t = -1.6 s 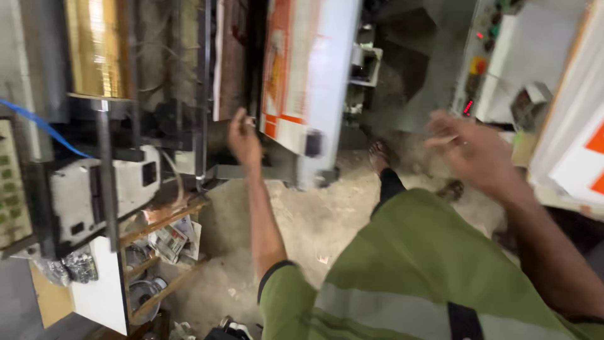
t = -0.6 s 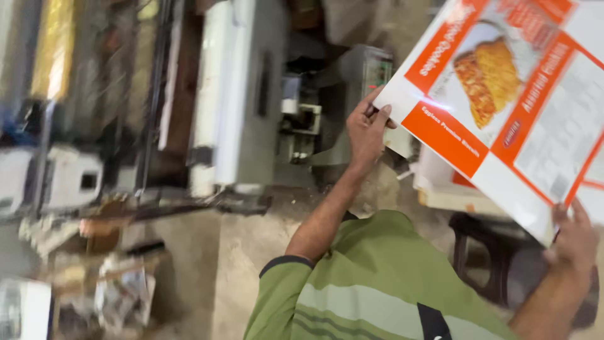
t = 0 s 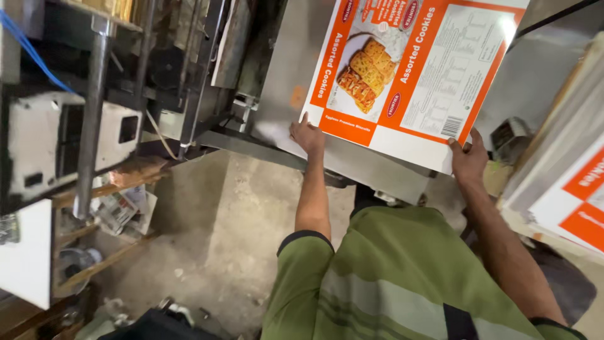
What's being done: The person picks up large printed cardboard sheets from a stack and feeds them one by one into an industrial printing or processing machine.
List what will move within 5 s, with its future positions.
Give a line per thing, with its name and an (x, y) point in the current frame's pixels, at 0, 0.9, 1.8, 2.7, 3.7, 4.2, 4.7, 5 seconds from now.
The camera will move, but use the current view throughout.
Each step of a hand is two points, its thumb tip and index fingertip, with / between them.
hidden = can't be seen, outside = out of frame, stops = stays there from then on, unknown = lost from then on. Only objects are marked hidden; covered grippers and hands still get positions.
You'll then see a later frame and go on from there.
orange and white cookie carton sheet: (412, 66) hidden (320, 63) hidden hidden hidden hidden hidden
orange and white cookie carton sheet: (580, 203) outside (567, 66) (306, 56) hidden hidden hidden hidden
orange and white cookie carton sheet: hidden hidden (590, 175) (590, 175) outside (451, 61) (370, 67) (366, 69)
left hand: (310, 126)/(306, 114) (403, 97)/(403, 89) (385, 100)/(377, 76) (255, 86)/(247, 80) (580, 144)/(586, 124) (336, 113)/(334, 100) (291, 124)/(290, 117) (276, 87)/(277, 77)
right hand: (451, 142)/(468, 129) outside (575, 185)/(592, 173) (468, 157)/(447, 147) outside (493, 134)/(510, 119) (430, 127)/(437, 110) (548, 148)/(578, 135)

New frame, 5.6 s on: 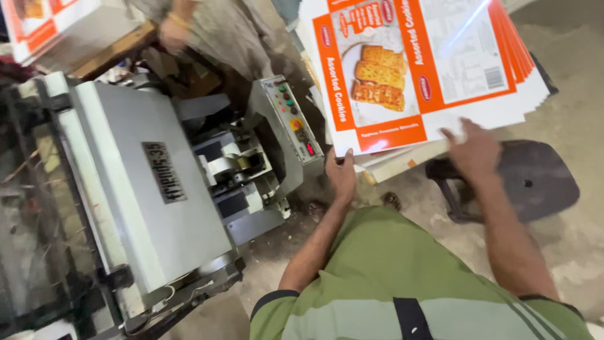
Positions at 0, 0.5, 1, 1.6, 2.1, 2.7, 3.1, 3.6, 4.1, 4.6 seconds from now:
orange and white cookie carton sheet: (180, 202) (145, 230) hidden hidden hidden hidden hidden hidden hidden hidden
orange and white cookie carton sheet: (415, 61) (276, 106) (223, 150) hidden hidden (159, 206) hidden hidden hidden hidden
orange and white cookie carton sheet: hidden (383, 111) (383, 111) (383, 111) (397, 44) (290, 85) (245, 144) (184, 186) hidden hidden
orange and white cookie carton sheet: hidden hidden hidden hidden hidden (380, 121) (380, 121) (380, 121) (447, 59) (391, 79)
left hand: (349, 152)/(345, 144) (218, 192)/(203, 183) (222, 226)/(215, 222) (124, 237)/(120, 231) (343, 140)/(325, 132) (229, 177)/(213, 169) (232, 224)/(226, 220) (171, 242)/(168, 236) (371, 157)/(359, 148) (297, 152)/(290, 140)
right hand: (446, 134)/(465, 125) (378, 154)/(375, 132) (291, 164)/(293, 149) (338, 129)/(350, 105) (425, 115)/(448, 100) (383, 120)/(388, 106) (303, 160)/(305, 144) (263, 176)/(259, 160) (461, 136)/(484, 124) (481, 129)/(493, 114)

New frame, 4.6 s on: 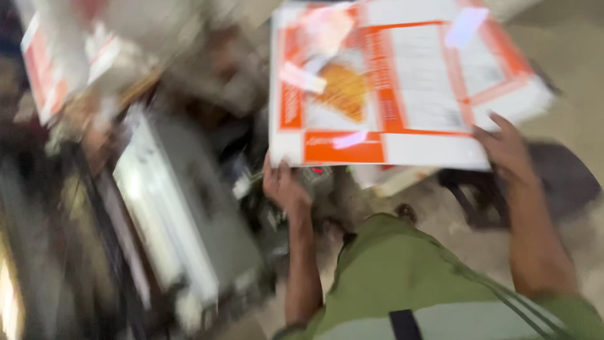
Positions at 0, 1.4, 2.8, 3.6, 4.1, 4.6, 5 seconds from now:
orange and white cookie carton sheet: (495, 71) (382, 99) (244, 144) hidden hidden (192, 215) hidden
orange and white cookie carton sheet: hidden hidden (395, 143) (384, 73) (417, 49) (290, 105) (254, 142)
left hand: (284, 161)/(276, 148) (163, 235)/(159, 228) (234, 222)/(228, 216) (215, 207)/(215, 202) (360, 145)/(346, 135) (256, 192)/(240, 184) (244, 221)/(236, 215)
right hand: (476, 133)/(489, 118) (390, 125)/(401, 105) (308, 160)/(312, 142) (423, 118)/(441, 100) (464, 112)/(492, 99) (401, 130)/(397, 114) (317, 163)/(320, 145)

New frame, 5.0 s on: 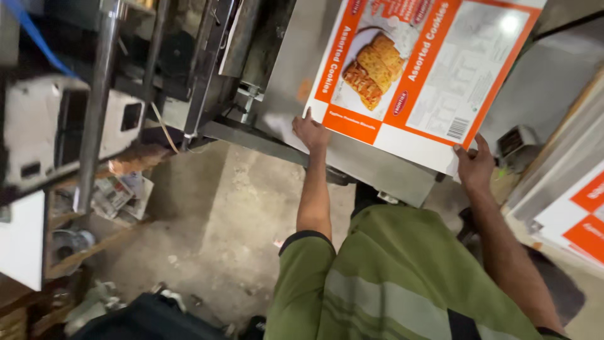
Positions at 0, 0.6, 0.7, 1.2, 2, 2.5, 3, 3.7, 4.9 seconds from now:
orange and white cookie carton sheet: (580, 212) (580, 212) (580, 212) outside (468, 60) (361, 64) hidden hidden hidden
left hand: (313, 120)/(309, 108) (252, 69)/(254, 58) (316, 65)/(320, 54) (526, 189)/(519, 163) (345, 116)/(342, 100) (282, 111)/(281, 118) (401, 79)/(404, 74) (587, 137)/(600, 109) (288, 60)/(291, 53)
right hand: (457, 148)/(477, 135) (526, 181)/(507, 177) (587, 214)/(569, 208) (596, 232)/outside (506, 144)/(525, 135) (417, 128)/(424, 117) outside outside (521, 139)/(537, 119)

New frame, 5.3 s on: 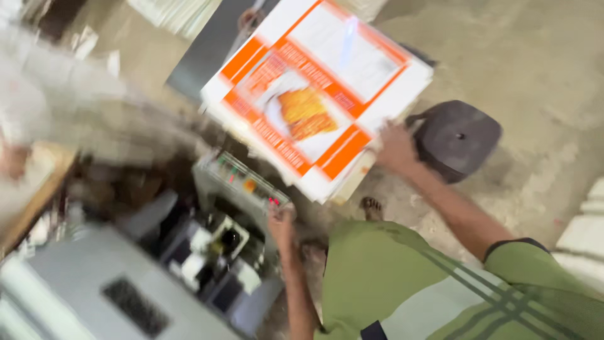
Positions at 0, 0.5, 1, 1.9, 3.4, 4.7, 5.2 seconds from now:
orange and white cookie carton sheet: (316, 94) (282, 124) (189, 226) hidden hidden hidden hidden
orange and white cookie carton sheet: hidden (383, 74) (383, 74) (343, 82) (214, 203) hidden (142, 319)
orange and white cookie carton sheet: hidden hidden hidden hidden (311, 170) (313, 91) (209, 186)
left hand: (286, 204)/(272, 200) (231, 217)/(216, 208) (214, 299)/(201, 296) outside (217, 307)/(207, 306) (271, 183)/(260, 177) (207, 289)/(190, 290)
right hand: (366, 150)/(382, 128) (391, 123)/(402, 105) (262, 202)/(257, 185) (327, 142)/(334, 119) (252, 211)/(247, 197) (405, 113)/(415, 100) (293, 176)/(288, 158)

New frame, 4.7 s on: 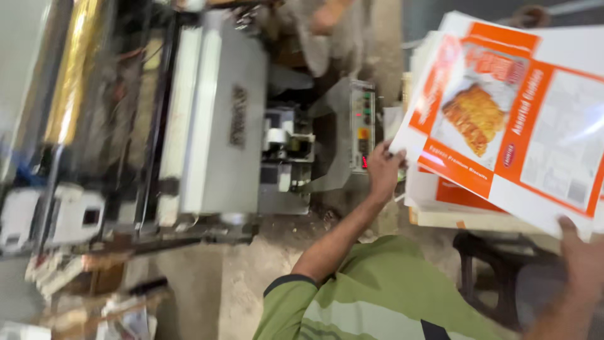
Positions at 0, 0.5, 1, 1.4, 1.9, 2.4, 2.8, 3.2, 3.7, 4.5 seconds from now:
orange and white cookie carton sheet: (514, 118) (356, 114) (295, 130) hidden hidden hidden (262, 102) hidden hidden hidden
orange and white cookie carton sheet: (458, 195) (458, 195) (458, 195) (458, 195) (553, 118) (453, 127) (312, 117) (285, 125) hidden hidden
orange and white cookie carton sheet: hidden hidden hidden hidden hidden (564, 163) (564, 163) (532, 154) (464, 136) (523, 125)
left hand: (404, 152)/(400, 141) (279, 177)/(269, 166) (256, 193)/(253, 189) (202, 173)/(201, 167) (436, 184)/(423, 164) (353, 144)/(345, 123) (281, 179)/(276, 169) (258, 194)/(256, 187) (229, 164)/(230, 156) (412, 129)/(406, 112)
right hand: (573, 211)/(595, 212) (422, 164)/(432, 149) (342, 159)/(346, 149) (391, 151)/(406, 136) (515, 196)/(545, 193) (530, 202)/(528, 195) (386, 155)/(394, 143) (347, 164)/(352, 155) (465, 167)/(488, 154) (576, 218)/(585, 212)

